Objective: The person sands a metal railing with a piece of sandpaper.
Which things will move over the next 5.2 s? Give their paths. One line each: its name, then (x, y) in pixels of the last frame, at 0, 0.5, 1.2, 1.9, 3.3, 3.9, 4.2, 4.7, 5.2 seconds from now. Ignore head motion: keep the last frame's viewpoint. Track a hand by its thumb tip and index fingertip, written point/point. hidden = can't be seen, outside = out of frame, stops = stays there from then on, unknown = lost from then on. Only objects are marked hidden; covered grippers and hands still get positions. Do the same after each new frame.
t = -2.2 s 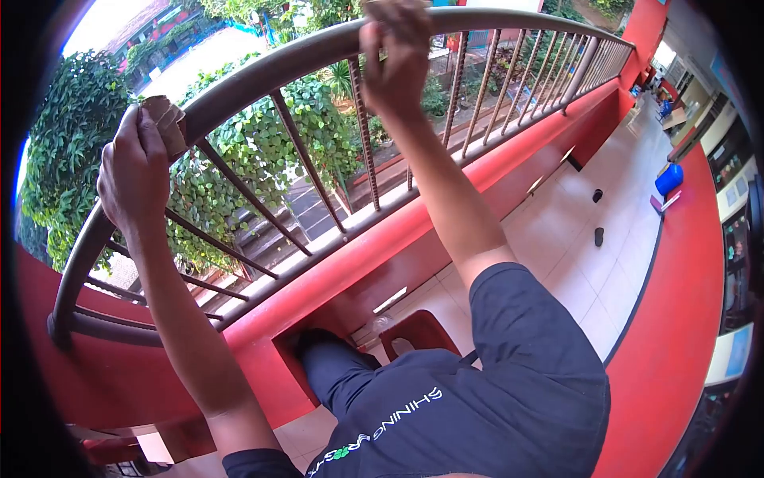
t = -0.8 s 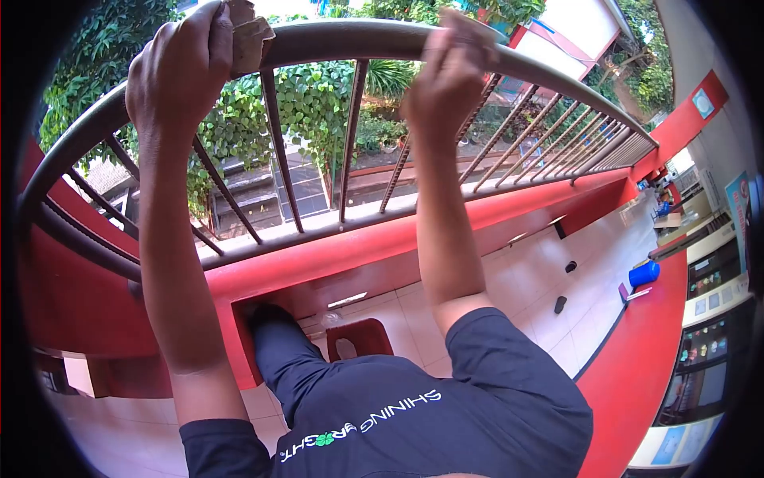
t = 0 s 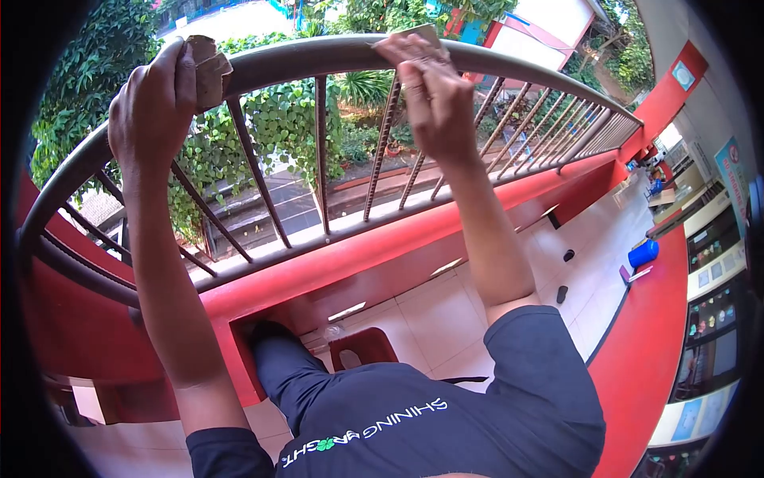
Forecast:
reddish sandpaper piece: (415, 38) (521, 59) (539, 64) (548, 69) (518, 80) (524, 83) (506, 79) (525, 65) (514, 69)
crumpled tan sandpaper piece: (209, 72) (206, 70) (203, 71) (194, 73) (193, 71) (186, 71) (185, 72) (189, 72) (167, 72)
left hand: (185, 52)/(177, 45) (187, 52)/(177, 43) (180, 55)/(170, 44) (178, 53)/(170, 43) (175, 53)/(169, 41) (170, 57)/(161, 47) (170, 55)/(160, 43) (170, 56)/(161, 45) (150, 71)/(148, 53)
right hand: (428, 54)/(413, 40) (500, 46)/(486, 40) (521, 53)/(504, 47) (525, 56)/(510, 49) (477, 76)/(483, 52) (515, 78)/(520, 71) (507, 82)/(480, 79) (514, 81)/(514, 62) (497, 90)/(507, 69)

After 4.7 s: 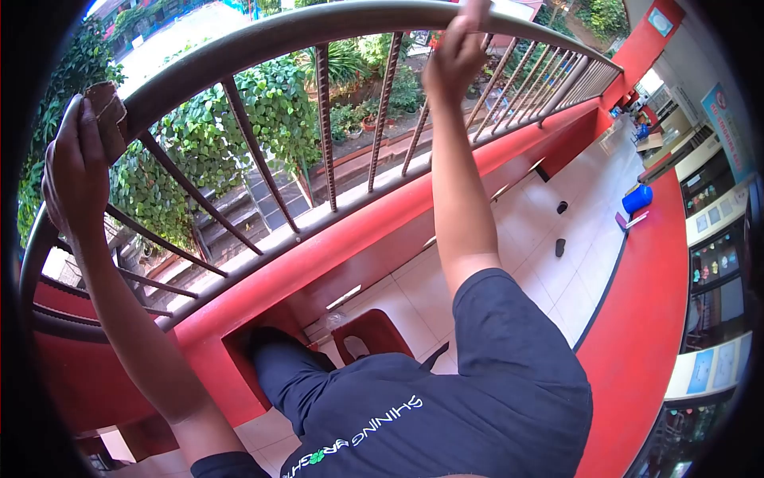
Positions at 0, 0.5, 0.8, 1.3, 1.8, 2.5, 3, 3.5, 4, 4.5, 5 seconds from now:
reddish sandpaper piece: (475, 11) (466, 19) (472, 22) (490, 35) (470, 18) (485, 29) (474, 28) (483, 29) (491, 24) (488, 24) (482, 21)
crumpled tan sandpaper piece: (107, 117) (90, 122) (74, 135) (65, 145) (64, 147) (67, 142) (69, 138) (69, 142) (71, 140) (75, 136) (81, 129)
left hand: (84, 111)/(78, 101) (74, 131)/(70, 112) (66, 146)/(61, 124) (62, 161)/(55, 139) (59, 162)/(52, 142) (61, 164)/(53, 139) (63, 160)/(53, 136) (62, 161)/(56, 136) (63, 158)/(55, 136) (74, 151)/(68, 126) (73, 138)/(68, 113)
right hand: (464, 31)/(463, 10) (449, 46)/(458, 20) (451, 44)/(467, 20) (460, 49)/(465, 25) (456, 34)/(460, 17) (456, 41)/(473, 22) (461, 41)/(464, 28) (459, 37)/(467, 27) (470, 28)/(474, 24) (473, 27)/(468, 19) (455, 15)/(465, 29)

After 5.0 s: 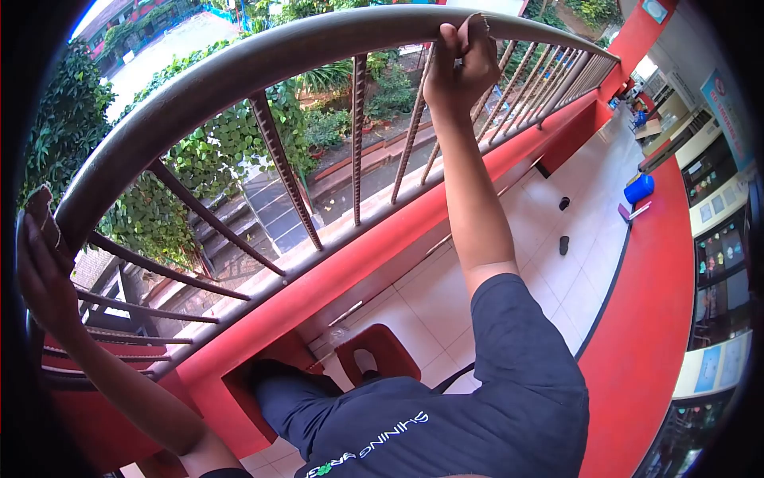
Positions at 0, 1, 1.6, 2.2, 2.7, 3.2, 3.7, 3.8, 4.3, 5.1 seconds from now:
reddish sandpaper piece: (473, 27) (479, 20) (468, 28) (495, 33) (490, 29) (524, 40) (473, 47) (436, 40) (442, 31) (448, 32)
right hand: (436, 22)/(451, 39) (459, 17)/(467, 44) (450, 35)/(447, 43) (454, 35)/(443, 38) (452, 33)/(445, 43) (480, 33)/(476, 31) (407, 47)/(399, 57) (379, 45)/(375, 50) (411, 32)/(400, 40) (379, 20)/(371, 48)

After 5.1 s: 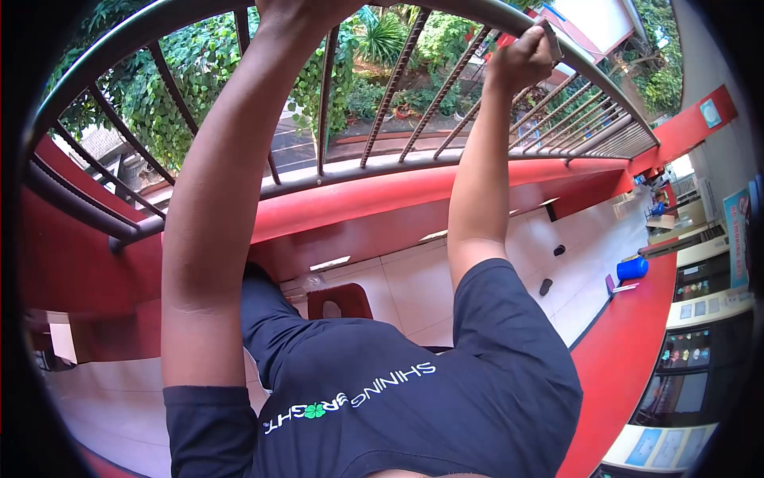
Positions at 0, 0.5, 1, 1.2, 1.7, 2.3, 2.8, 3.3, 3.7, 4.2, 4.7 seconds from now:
reddish sandpaper piece: (549, 39) (535, 26) (501, 15) outside (458, 6) (500, 12) outside (473, 18) (554, 58) outside outside
right hand: (517, 14)/(499, 27) (528, 20)/(502, 20) (487, 15)/(470, 25) (450, 1)/(444, 15) (447, 6)/(443, 10) (480, 6)/(469, 12) outside/(442, 13) (467, 14)/(464, 13) (572, 55)/(550, 53) outside outside

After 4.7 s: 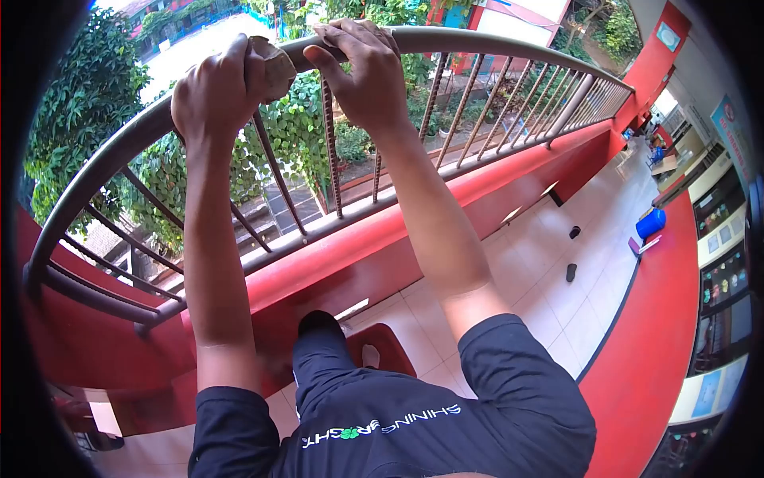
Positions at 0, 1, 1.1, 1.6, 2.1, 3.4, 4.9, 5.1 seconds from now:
reddish sandpaper piece: (340, 31) (357, 26) (395, 19) (552, 211) (539, 234) (401, 42) (419, 47) (401, 25)
crumpled tan sandpaper piece: (272, 69) (351, 166) (355, 161) (355, 161) (349, 129) hidden hidden hidden
left hand: (251, 52)/(242, 51) (340, 152)/(346, 149) (342, 146)/(350, 145) (345, 144)/(345, 148) (339, 116)/(346, 124) (336, 126)/(332, 130) (335, 120)/(328, 126) (335, 119)/(330, 125)
right hand: (304, 56)/(330, 29) (339, 35)/(336, 28) (368, 25)/(365, 18) (559, 210)/(556, 202) (553, 235)/(546, 231) (401, 24)/(423, 35) (422, 22)/(428, 40) (399, 15)/(404, 35)

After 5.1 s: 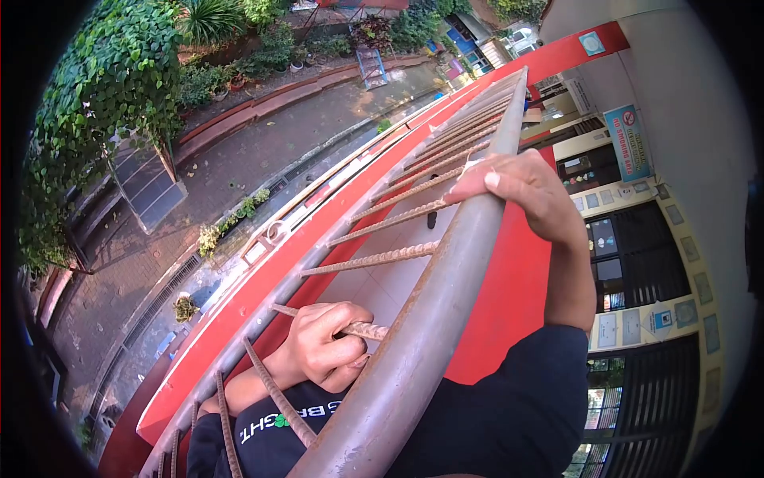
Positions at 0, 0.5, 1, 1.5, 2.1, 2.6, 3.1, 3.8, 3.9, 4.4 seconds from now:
reddish sandpaper piece: (469, 183) (485, 138) (475, 157) (459, 235) (441, 210) (439, 214) (435, 218) (411, 283) (367, 342) (350, 392)
left hand: (365, 352)/(346, 347) (363, 354)/(346, 348) (364, 354)/(346, 349) (364, 353)/(345, 349) (363, 354)/(349, 350) (363, 354)/(349, 350) (363, 353)/(347, 348) (369, 356)/(372, 329) (367, 357)/(370, 330) (369, 362)/(364, 340)
right hand: (487, 184)/(458, 189) (483, 131)/(485, 151) (478, 148)/(483, 168) (480, 212)/(445, 224) (466, 216)/(441, 231) (452, 230)/(447, 245) (455, 201)/(440, 218) (424, 300)/(426, 296) (413, 315)/(414, 316) (424, 330)/(428, 323)

